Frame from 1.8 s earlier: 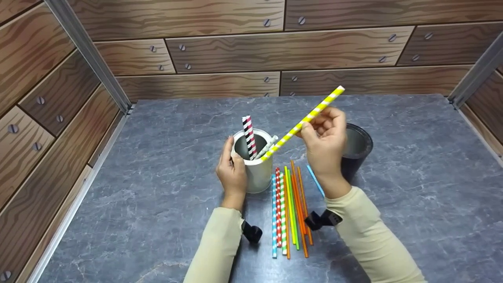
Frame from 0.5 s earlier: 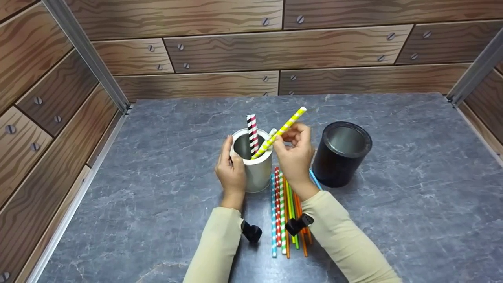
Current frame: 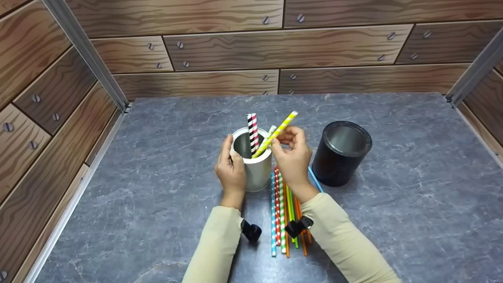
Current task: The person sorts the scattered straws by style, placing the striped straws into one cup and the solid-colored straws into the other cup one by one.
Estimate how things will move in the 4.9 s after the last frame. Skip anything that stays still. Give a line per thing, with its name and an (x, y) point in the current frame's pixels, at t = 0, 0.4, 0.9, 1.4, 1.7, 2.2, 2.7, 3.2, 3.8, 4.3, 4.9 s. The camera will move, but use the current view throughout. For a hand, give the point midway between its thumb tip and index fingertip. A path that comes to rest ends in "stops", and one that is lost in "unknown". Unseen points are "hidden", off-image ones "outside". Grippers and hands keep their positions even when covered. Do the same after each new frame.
green and white striped straw: (282, 213) (282, 213) (282, 213) (282, 213) (282, 213) (282, 213) (275, 212) (273, 207) (273, 206) (272, 204) (274, 200)
right hand: (285, 139) (286, 141) (290, 147) (288, 164) (287, 174) (286, 187) (284, 194) (283, 192) (283, 191) (283, 186) (285, 179)

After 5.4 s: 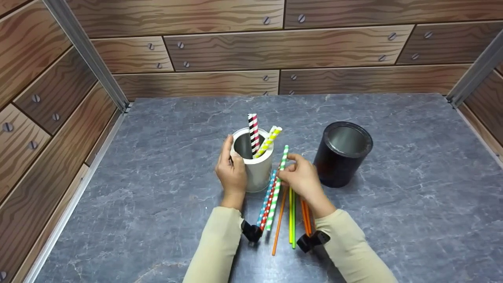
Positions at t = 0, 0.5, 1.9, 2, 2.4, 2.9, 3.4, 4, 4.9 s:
green and white striped straw: (277, 189) (281, 174) (297, 131) (293, 132) (275, 142) (271, 147) (266, 151) stops
right hand: (289, 167) (294, 152) (317, 128) (312, 131) (294, 139) (286, 146) (286, 151) (288, 158) (283, 183)

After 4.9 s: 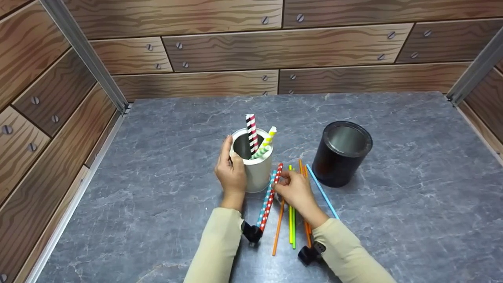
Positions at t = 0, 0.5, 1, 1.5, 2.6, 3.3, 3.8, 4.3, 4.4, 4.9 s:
red straw with white pattern: (270, 200) (269, 200) (273, 197) (275, 197) (276, 196) (280, 185) (282, 175) (288, 158) (289, 154) (300, 136)
right hand: (283, 183) (281, 189) (279, 186) (282, 186) (282, 183) (287, 172) (289, 162) (296, 146) (297, 142) (311, 128)

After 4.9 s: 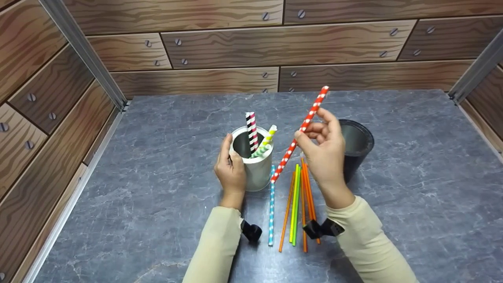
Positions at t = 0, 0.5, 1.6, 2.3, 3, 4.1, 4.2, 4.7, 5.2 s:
red straw with white pattern: (300, 134) (310, 126) (288, 133) (275, 140) (262, 150) stops
right hand: (311, 126) (321, 125) (300, 134) (285, 142) (290, 146) (281, 171) (281, 173) (279, 183) (277, 188)

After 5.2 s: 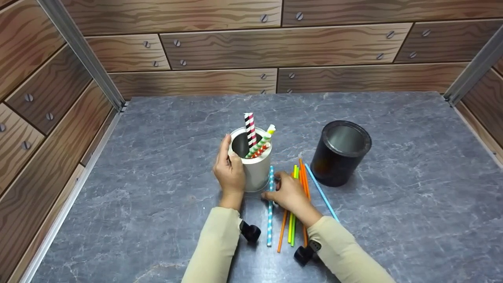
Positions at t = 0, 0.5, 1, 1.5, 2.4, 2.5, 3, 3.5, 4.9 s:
blue and white striped straw: (270, 206) (270, 205) (274, 205) (276, 202) (280, 183) (281, 180) (287, 166) (295, 149) (293, 135)
right hand: (275, 189) (277, 188) (279, 188) (283, 185) (290, 167) (292, 165) (301, 152) (312, 138) (308, 136)

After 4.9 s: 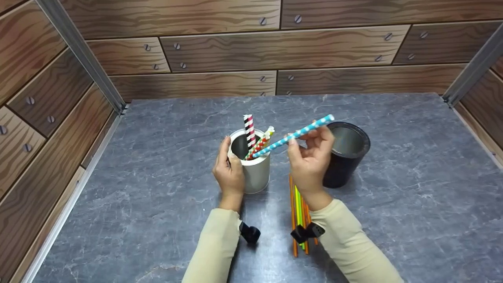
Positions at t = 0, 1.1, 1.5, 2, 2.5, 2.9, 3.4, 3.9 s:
blue and white striped straw: (292, 137) (261, 150) stops
left hand: (238, 150) (238, 149) (238, 149) (237, 148) (263, 165) (298, 189) (298, 192) (301, 197)
right hand: (307, 137) (289, 152) (304, 156) (339, 147) (368, 138) stops

